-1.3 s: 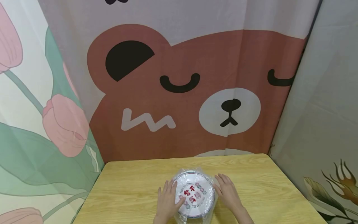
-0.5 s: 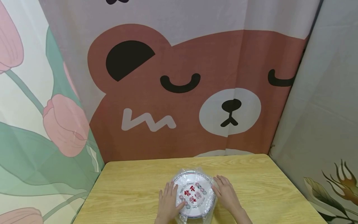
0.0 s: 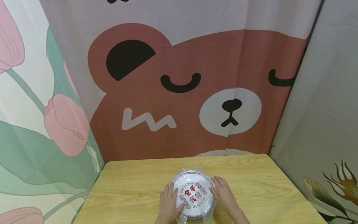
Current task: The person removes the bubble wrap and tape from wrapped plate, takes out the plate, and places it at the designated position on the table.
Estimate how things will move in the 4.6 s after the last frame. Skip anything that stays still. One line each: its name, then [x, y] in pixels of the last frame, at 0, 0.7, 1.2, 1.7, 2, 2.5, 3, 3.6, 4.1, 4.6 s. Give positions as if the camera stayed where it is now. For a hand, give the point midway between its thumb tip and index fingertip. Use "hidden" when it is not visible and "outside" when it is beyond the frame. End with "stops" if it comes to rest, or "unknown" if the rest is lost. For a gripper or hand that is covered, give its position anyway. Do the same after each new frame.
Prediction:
right hand: [213, 184] [205, 187] [199, 193] stops

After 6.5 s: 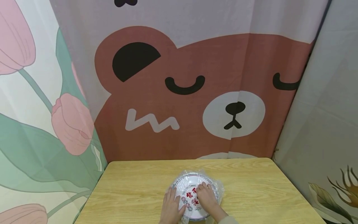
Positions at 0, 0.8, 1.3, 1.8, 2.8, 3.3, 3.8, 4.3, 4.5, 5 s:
right hand: [200, 193] [202, 191] [202, 191] [205, 195] [207, 197] [209, 199] [212, 199] [216, 201] stops

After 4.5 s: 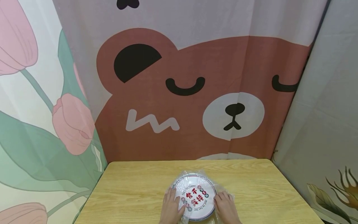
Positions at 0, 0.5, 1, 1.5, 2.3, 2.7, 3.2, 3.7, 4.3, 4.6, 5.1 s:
right hand: [216, 202] [217, 202] [217, 203] [219, 204] [223, 206] [224, 208] [225, 211] [226, 213] [228, 209] [228, 207] [227, 203]

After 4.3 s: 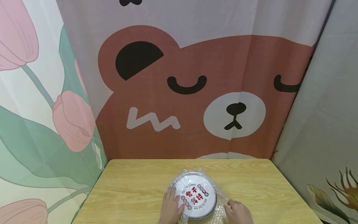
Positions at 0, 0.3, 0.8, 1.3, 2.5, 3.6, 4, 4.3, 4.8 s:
right hand: [228, 208] [228, 206] [227, 203] [224, 200] [216, 194] [209, 190] [207, 188] [207, 188] [205, 186]

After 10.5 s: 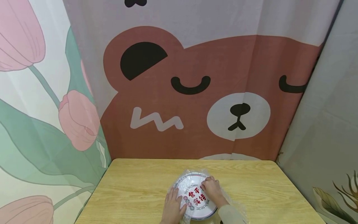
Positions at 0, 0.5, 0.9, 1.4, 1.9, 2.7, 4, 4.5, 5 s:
right hand: [203, 187] [203, 187] [203, 184] [203, 184] [204, 184] [206, 182] [211, 182] [214, 180] [218, 181]

